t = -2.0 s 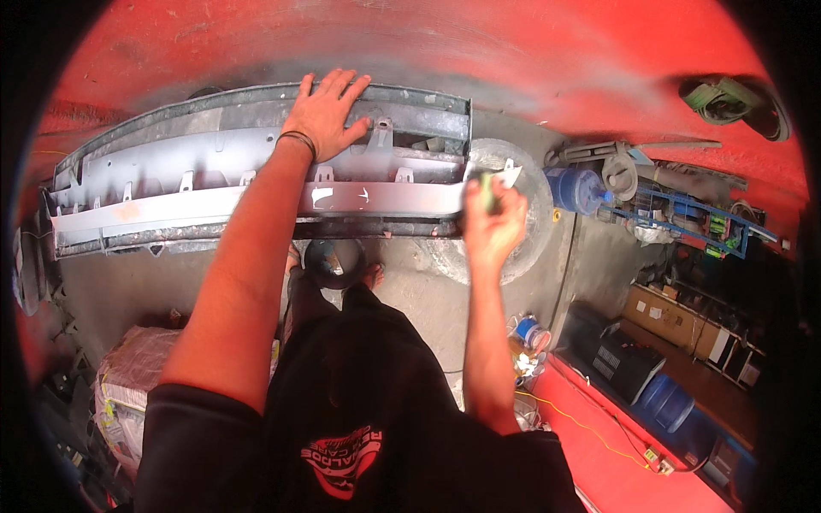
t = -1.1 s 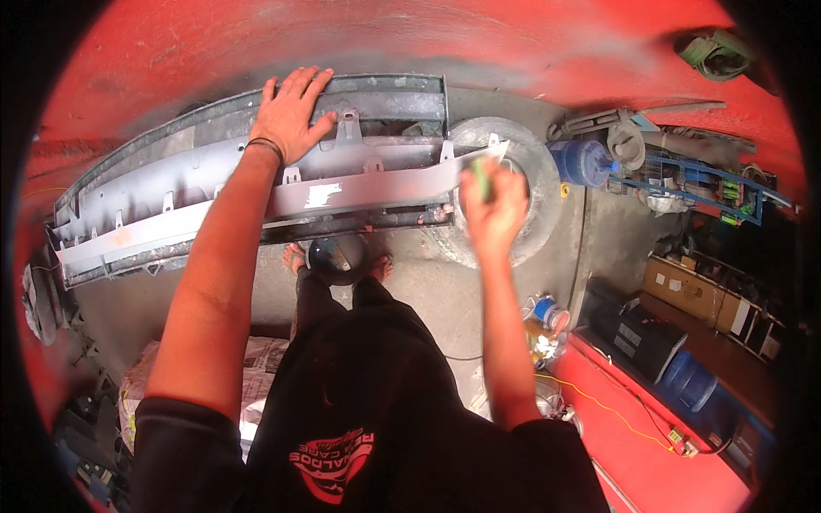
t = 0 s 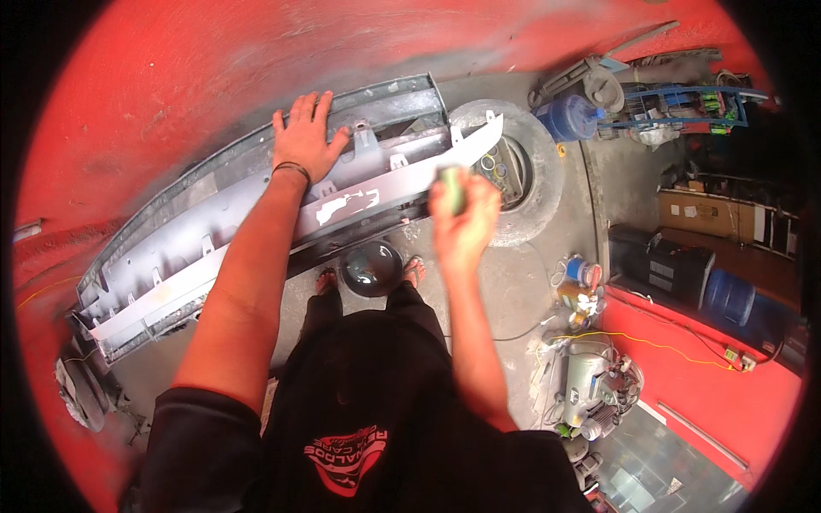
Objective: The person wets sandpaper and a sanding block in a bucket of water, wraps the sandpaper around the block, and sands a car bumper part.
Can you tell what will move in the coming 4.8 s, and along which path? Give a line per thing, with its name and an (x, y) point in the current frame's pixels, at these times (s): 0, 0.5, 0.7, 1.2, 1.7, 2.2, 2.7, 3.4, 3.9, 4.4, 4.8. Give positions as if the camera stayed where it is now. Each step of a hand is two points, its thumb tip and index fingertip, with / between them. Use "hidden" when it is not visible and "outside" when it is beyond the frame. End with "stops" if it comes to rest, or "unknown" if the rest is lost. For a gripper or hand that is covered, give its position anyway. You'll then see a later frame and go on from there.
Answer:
green sanding block wrapped in sandpaper: (453, 190) (429, 190) (429, 187) (430, 187) (493, 145) (463, 176) (488, 150) (491, 124) (480, 161) (499, 126) (492, 125)
left hand: (340, 130)/(323, 93) (352, 126)/(334, 89) (349, 128)/(330, 92) (351, 129)/(332, 93) (346, 127)/(330, 91) (324, 138)/(315, 97) (320, 146)/(311, 101) (301, 148)/(298, 103) (294, 143)/(289, 101) (303, 147)/(300, 101) (317, 144)/(310, 100)
right hand: (433, 187)/(456, 176) (419, 184)/(442, 172) (414, 187)/(439, 173) (413, 184)/(437, 165) (473, 145)/(491, 138) (463, 170)/(476, 149) (480, 147)/(494, 131) (500, 111)/(494, 109) (486, 145)/(482, 143) (491, 130)/(500, 110) (488, 130)/(494, 111)

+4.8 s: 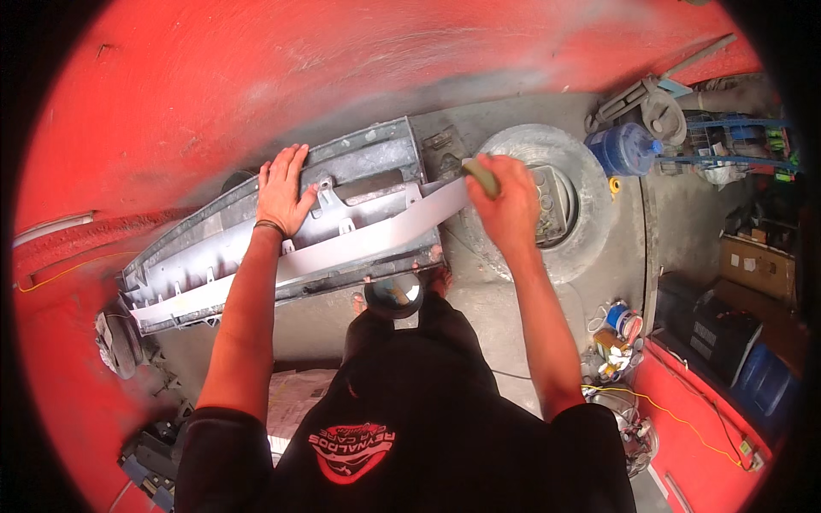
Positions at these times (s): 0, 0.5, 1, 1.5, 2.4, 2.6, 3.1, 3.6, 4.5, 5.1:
green sanding block wrapped in sandpaper: (481, 176) (450, 217) (497, 185) (451, 222) (475, 199) (451, 208) (423, 223) (430, 228) (351, 251) (395, 259)
left hand: (312, 187)/(304, 146) (307, 188)/(299, 147) (299, 187)/(296, 145) (295, 188)/(292, 146) (304, 184)/(299, 144) (310, 183)/(302, 144) (311, 187)/(304, 146) (311, 184)/(303, 144) (338, 173)/(321, 134) (337, 173)/(324, 139)
right hand: (475, 182)/(485, 159) (447, 218)/(464, 192) (484, 186)/(503, 168) (451, 216)/(471, 195) (461, 222)/(462, 199) (458, 226)/(452, 204) (439, 232)/(430, 214) (425, 231)/(436, 207) (353, 254)/(365, 238) (387, 254)/(413, 246)

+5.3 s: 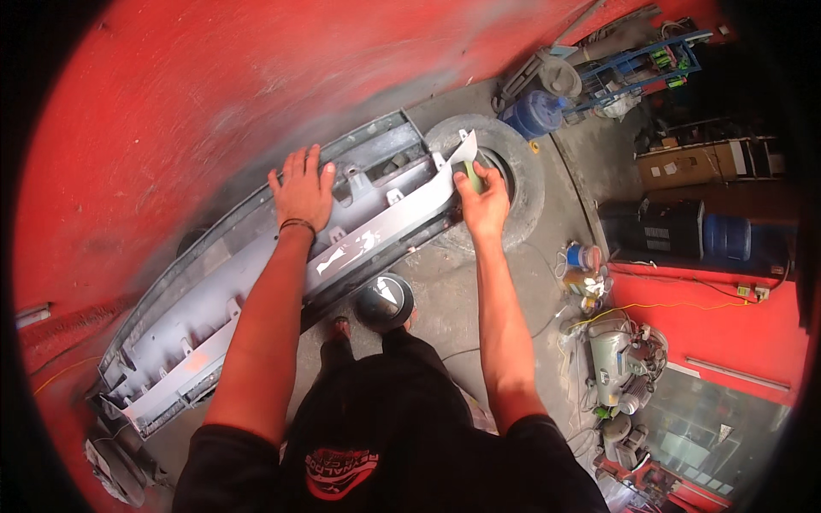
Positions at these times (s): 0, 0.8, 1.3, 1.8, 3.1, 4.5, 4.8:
green sanding block wrapped in sandpaper: (471, 176) (466, 158) (469, 130) (484, 130) (476, 134) (465, 166) (459, 198)
left hand: (328, 171)/(310, 149) (315, 182)/(295, 155) unknown
right hand: (453, 180)/(470, 172) (455, 154)/(465, 142) (455, 138)/(465, 130) (471, 131)/(485, 124) (459, 141)/(471, 136) (463, 182)/(458, 129) (457, 209)/(449, 159)

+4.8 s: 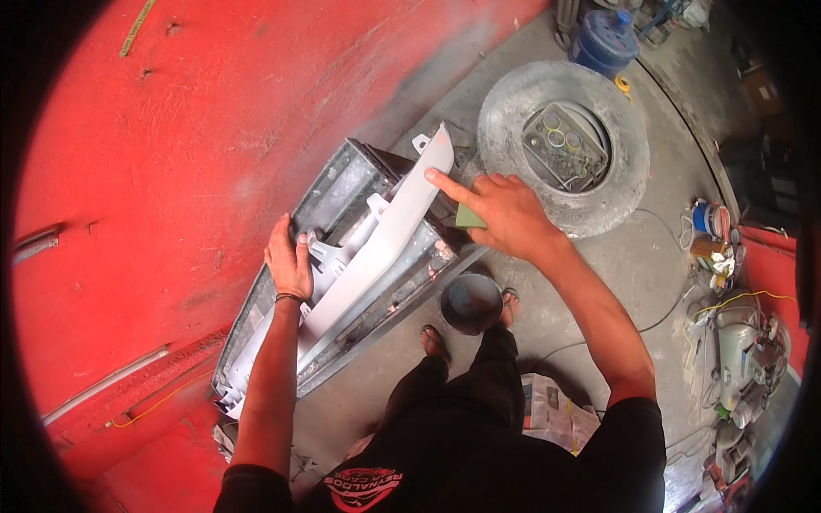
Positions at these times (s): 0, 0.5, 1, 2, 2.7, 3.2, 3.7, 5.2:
green sanding block wrapped in sandpaper: (470, 215) (488, 228) (452, 295) (398, 388) (461, 328) (483, 297) (471, 320) (278, 385)
left hand: (301, 237)/(284, 215) (313, 222)/(295, 201) (323, 212)/(306, 191) (259, 301)/(246, 276) (236, 299)/(235, 275) unknown
right hand: (482, 224)/(431, 173) (505, 236)/(436, 170) (378, 348)/(342, 297) (392, 392)/(396, 359) (451, 330)/(466, 327) (470, 296)/(484, 289) (461, 322)/(471, 324) (276, 382)/(274, 378)

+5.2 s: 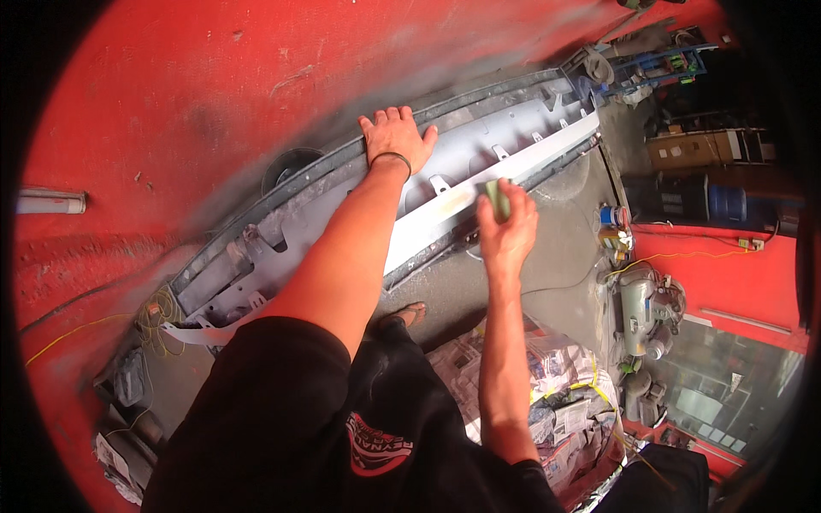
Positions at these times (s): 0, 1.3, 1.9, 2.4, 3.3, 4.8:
green sanding block wrapped in sandpaper: (496, 200) (463, 191) (407, 228) (437, 202) (403, 235) (395, 253)
right hand: (486, 201)/(502, 186) (456, 196)/(467, 175) (410, 241)/(424, 212) (432, 221)/(440, 193) (411, 237)/(425, 213) (386, 268)/(400, 238)

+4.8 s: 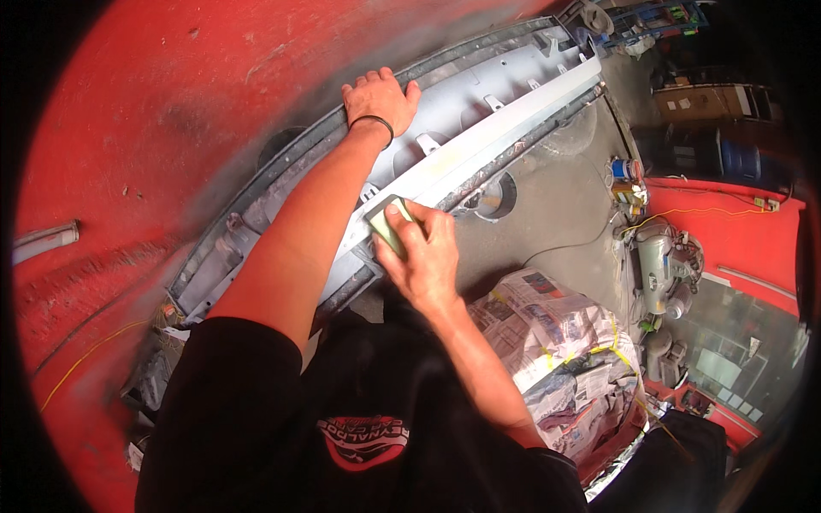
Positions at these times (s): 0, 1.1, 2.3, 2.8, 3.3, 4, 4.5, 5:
green sanding block wrapped in sandpaper: (390, 224) (467, 162) (448, 186) (478, 129) (507, 125) (524, 107) (512, 142) (450, 163)
right hand: (383, 241)/(393, 209) (457, 170)/(475, 147) (433, 191)/(452, 165) (466, 135)/(481, 117) (491, 127)/(514, 115) (511, 108)/(529, 101) (501, 142)/(521, 133) (436, 172)/(453, 150)

